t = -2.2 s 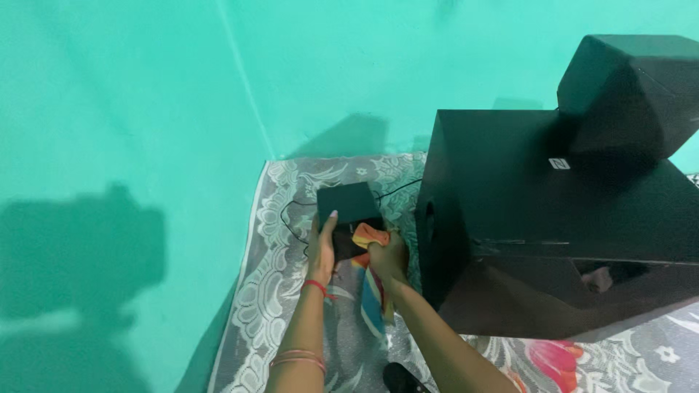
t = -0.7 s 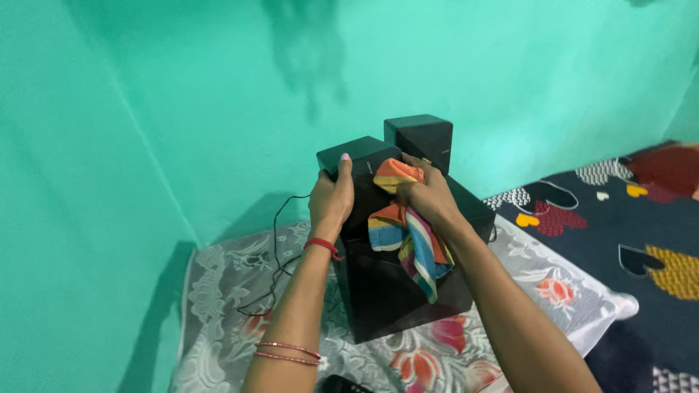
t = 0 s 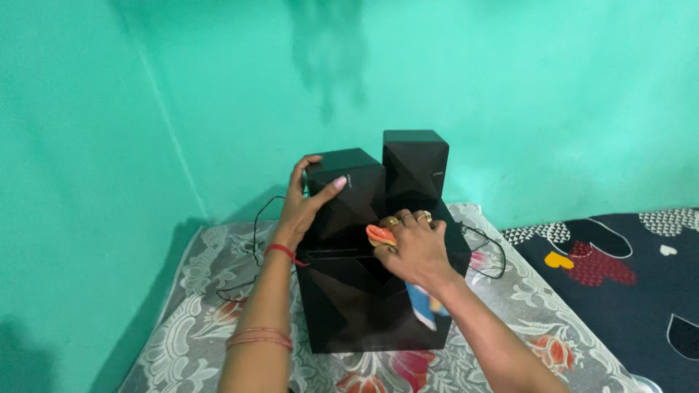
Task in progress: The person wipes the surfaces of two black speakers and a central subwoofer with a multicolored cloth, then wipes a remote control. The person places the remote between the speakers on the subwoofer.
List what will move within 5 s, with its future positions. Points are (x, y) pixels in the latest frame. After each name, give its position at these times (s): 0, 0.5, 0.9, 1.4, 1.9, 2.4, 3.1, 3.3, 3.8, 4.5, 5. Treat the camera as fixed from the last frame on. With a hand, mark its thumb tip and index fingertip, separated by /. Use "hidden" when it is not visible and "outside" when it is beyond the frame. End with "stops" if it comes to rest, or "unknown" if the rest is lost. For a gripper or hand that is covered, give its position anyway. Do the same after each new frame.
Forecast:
small black speaker: (345, 201) (352, 205) (352, 198) (357, 193) (358, 195) (355, 195) (358, 196) (358, 194) (362, 193) (362, 190) (344, 191)
multicolored striped cloth: (406, 262) (400, 221) (382, 220) (374, 226) (386, 231) (381, 233) (380, 232) (368, 231) (371, 238) (375, 242) (391, 254)
left hand: (342, 182)/(318, 157) (354, 176)/(324, 172) (356, 180)/(330, 172) (357, 178)/(334, 168) (347, 172)/(335, 167) (337, 179)/(337, 171) (342, 181)/(342, 177) (340, 180)/(341, 175) (339, 179)/(343, 172) (340, 176)/(344, 172) (358, 199)/(304, 155)
right hand: (381, 252)/(383, 223) (404, 176)/(403, 163) (395, 187)/(389, 166) (388, 203)/(380, 181) (394, 198)/(385, 181) (377, 199)/(370, 181) (384, 186)/(382, 164) (372, 198)/(361, 174) (359, 217)/(339, 198) (359, 239)/(344, 219) (373, 233)/(362, 221)

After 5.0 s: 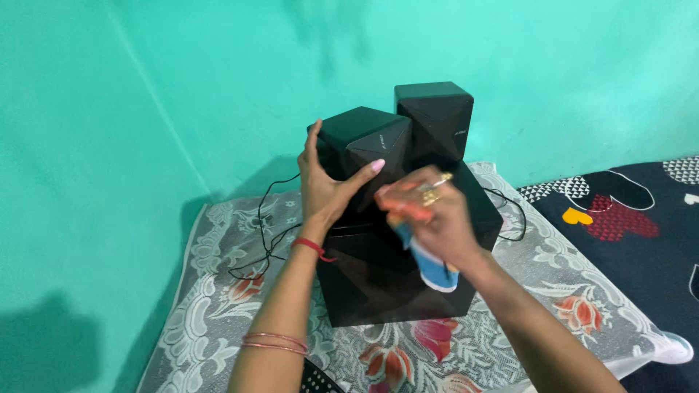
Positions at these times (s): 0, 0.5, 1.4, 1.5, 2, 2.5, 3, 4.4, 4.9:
small black speaker: (360, 162) (364, 168) (358, 171) (364, 173) (379, 166) (381, 165) (366, 176) stops
multicolored striped cloth: (421, 233) (421, 215) (423, 238) (417, 252) (394, 246) (383, 253) (425, 206) (421, 239) (382, 235)
left hand: (378, 170)/(312, 122) (362, 183)/(322, 131) (343, 164)/(316, 122) (348, 160)/(320, 123) (365, 155)/(334, 127) (367, 154)/(336, 123) (353, 179)/(329, 125) (358, 173)/(331, 135) (349, 158)/(331, 135)
right hand: (398, 208)/(385, 195) (410, 185)/(408, 166) (418, 223)/(409, 207) (412, 225)/(411, 208) (402, 214)/(401, 194) (374, 231)/(364, 213) (423, 175)/(428, 144) (408, 238)/(388, 223) (376, 222)/(370, 192)

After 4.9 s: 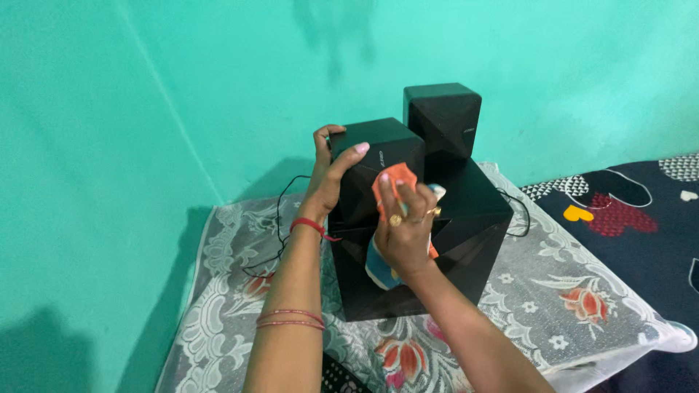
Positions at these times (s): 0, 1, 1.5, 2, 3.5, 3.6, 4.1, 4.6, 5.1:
multicolored striped cloth: (394, 221) (389, 212) (394, 202) (405, 198) (422, 171) (411, 174) (410, 158) (434, 169) (425, 172)
left hand: (360, 150)/(341, 129) (353, 147)/(350, 132) (352, 148)/(357, 132) (352, 152)/(355, 137) (335, 140)/(318, 137) (333, 140)/(320, 136) (348, 147)/(337, 138) stops
right hand: (387, 209)/(382, 180) (374, 203)/(354, 177) (376, 194)/(358, 167) (392, 182)/(392, 153) (382, 135)/(364, 125) (368, 142)/(348, 139) (355, 130)/(359, 126) (383, 137)/(364, 129) (383, 120)/(376, 124)

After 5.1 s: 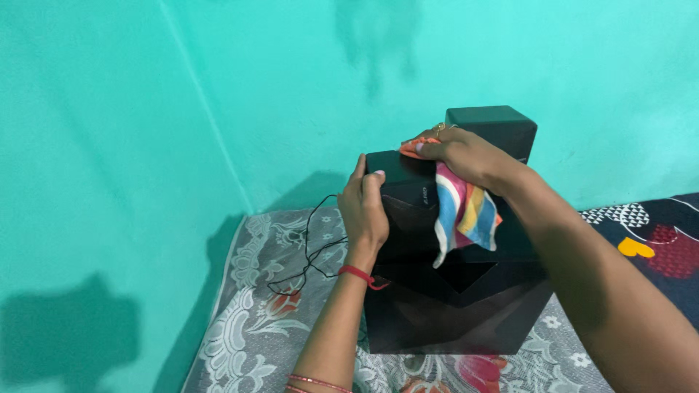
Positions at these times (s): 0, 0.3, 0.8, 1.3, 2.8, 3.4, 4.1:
small black speaker: (413, 203) (414, 204) (404, 211) (415, 206) (399, 207) (391, 203) (397, 205)
multicolored striped cloth: (460, 204) (462, 209) (473, 297) (424, 256) (411, 275) (417, 288) (443, 241)
left hand: (377, 173)/(360, 156) (370, 174)/(362, 161) (369, 148)/(352, 131) (446, 172)/(412, 156) (426, 164)/(387, 150) (368, 157)/(358, 137) (425, 165)/(364, 158)
right hand: (417, 146)/(409, 148) (443, 148)/(428, 157) (492, 229)/(477, 221) (457, 185)/(454, 161) (444, 209)/(439, 192) (426, 237)/(448, 192) (458, 189)/(454, 149)

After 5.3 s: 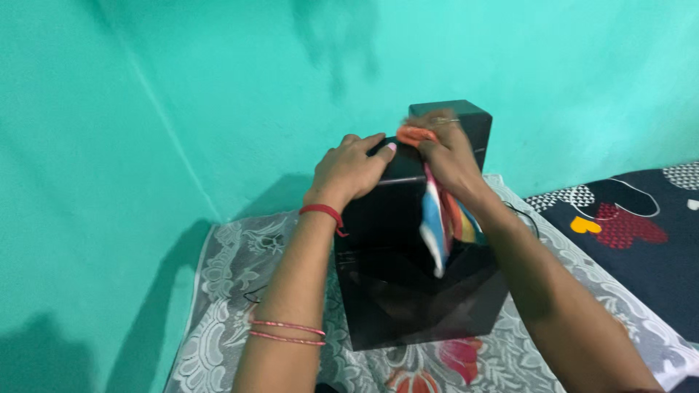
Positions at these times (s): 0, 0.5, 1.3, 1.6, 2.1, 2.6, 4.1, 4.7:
small black speaker: (382, 189) (382, 186) (380, 190) (381, 186) (380, 187) (376, 177) (374, 174) (379, 182)
multicolored striped cloth: (441, 205) (436, 210) (431, 228) (432, 235) (452, 260) (379, 243) (369, 249) (425, 309)
left hand: (390, 148)/(379, 135) (387, 144)/(375, 134) (385, 146)/(378, 136) (384, 145)/(378, 134) (380, 155)/(350, 137) (385, 157)/(358, 138) (384, 153)/(352, 137) (383, 145)/(332, 138)
right hand: (430, 143)/(414, 121) (427, 155)/(399, 139) (422, 203)/(415, 176) (431, 220)/(415, 195) (436, 235)/(422, 226) (378, 206)/(395, 166) (379, 203)/(423, 186) (418, 279)/(413, 235)

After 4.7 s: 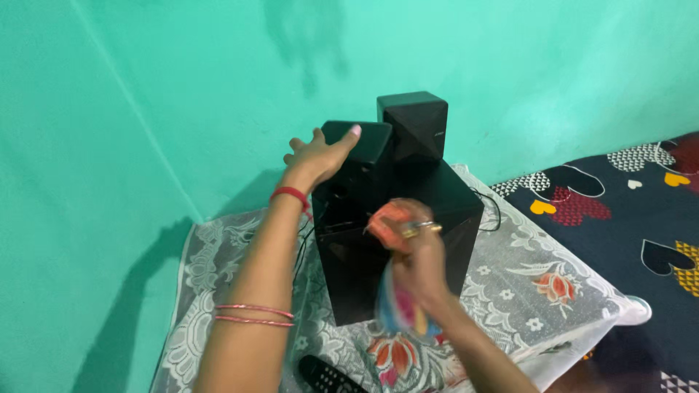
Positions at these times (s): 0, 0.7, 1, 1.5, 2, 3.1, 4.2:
small black speaker: (356, 167) (356, 171) (356, 167) (355, 166) (350, 164) (357, 162) (371, 164)
multicolored striped cloth: (400, 267) (389, 222) (390, 223) (392, 234) (396, 226) (373, 229) (371, 214)
left hand: (357, 132)/(312, 131) (381, 150)/(347, 127) (381, 147)/(344, 126) (387, 150)/(333, 127) (351, 133)/(319, 120) (351, 136)/(327, 124) (364, 144)/(336, 139)
right hand: (393, 244)/(386, 205) (382, 200)/(366, 178) (385, 204)/(368, 182) (382, 213)/(368, 196) (384, 192)/(371, 183) (358, 217)/(336, 206) (323, 205)/(327, 192)

